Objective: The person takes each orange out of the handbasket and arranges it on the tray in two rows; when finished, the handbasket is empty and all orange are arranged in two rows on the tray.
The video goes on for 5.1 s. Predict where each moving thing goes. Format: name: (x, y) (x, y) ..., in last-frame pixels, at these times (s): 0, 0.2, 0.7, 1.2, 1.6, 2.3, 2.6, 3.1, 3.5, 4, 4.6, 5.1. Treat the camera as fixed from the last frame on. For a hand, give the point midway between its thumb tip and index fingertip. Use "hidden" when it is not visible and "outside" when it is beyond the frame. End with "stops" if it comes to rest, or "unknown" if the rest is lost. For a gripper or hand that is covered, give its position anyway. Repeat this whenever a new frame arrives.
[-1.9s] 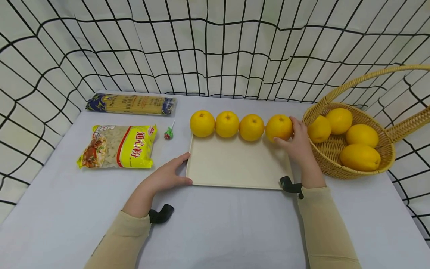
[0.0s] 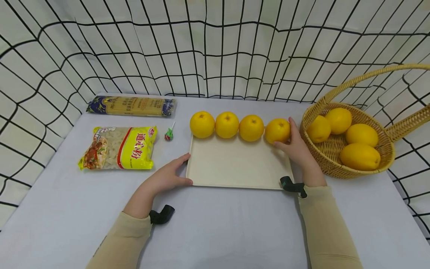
orange: (359, 157) (359, 157) (359, 157) (359, 157) (357, 156) (355, 156) (354, 156) (362, 144) (341, 134) (305, 128) (266, 127) (249, 132)
right hand: (273, 130) (272, 128) (287, 118) (337, 129) (349, 144) (348, 149) (348, 149) (358, 140) (332, 130) (297, 128) (260, 125) (242, 130)

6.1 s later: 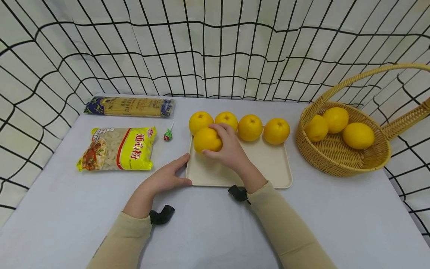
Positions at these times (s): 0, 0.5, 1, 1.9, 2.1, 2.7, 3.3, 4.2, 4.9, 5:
orange: (208, 141) (204, 144) (201, 145) stops
orange: (316, 128) (316, 128) (316, 128) (316, 128) (316, 128) (317, 127) (316, 127) (318, 127) (334, 125) (335, 126)
right hand: (199, 138) (196, 142) (194, 143) (223, 135) (275, 124) (309, 119) (303, 124) (312, 123) (328, 123) (328, 124)

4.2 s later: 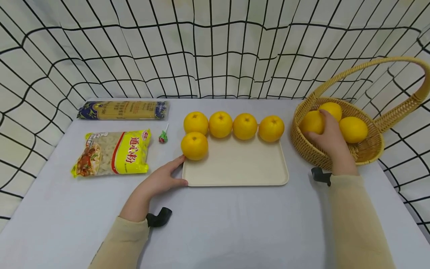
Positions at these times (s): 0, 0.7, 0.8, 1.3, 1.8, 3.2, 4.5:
orange: (312, 123) (327, 121) (328, 121) (319, 123) (271, 128) (221, 144) (221, 146)
right hand: (306, 119) (321, 119) (321, 120) (315, 118) (262, 125) (214, 143) (214, 144)

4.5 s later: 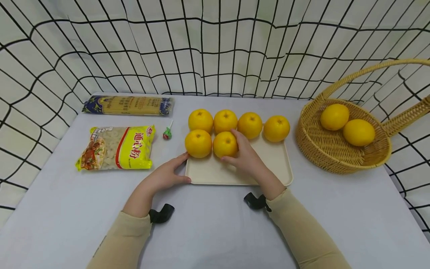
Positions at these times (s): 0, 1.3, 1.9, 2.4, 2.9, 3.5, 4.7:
orange: (359, 132) (357, 130) (356, 131) (355, 133) (357, 126) (336, 126) (259, 142)
right hand: (218, 142) (345, 124) (344, 126) (343, 128) (348, 122) (326, 125) (251, 139)

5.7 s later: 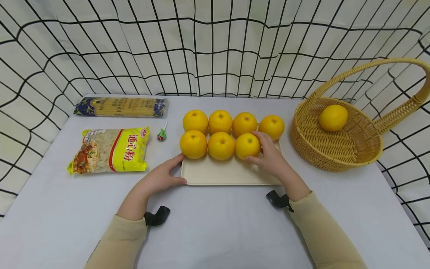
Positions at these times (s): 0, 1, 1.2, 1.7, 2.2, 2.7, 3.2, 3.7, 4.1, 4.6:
orange: (333, 117) (333, 117) (334, 118) (335, 119) (333, 119) (331, 122) (331, 123) (333, 120) (319, 124) (283, 141)
right hand: (240, 145) (322, 115) (319, 117) (318, 120) (319, 121) (318, 121) (322, 120) (326, 115) (313, 123) (278, 139)

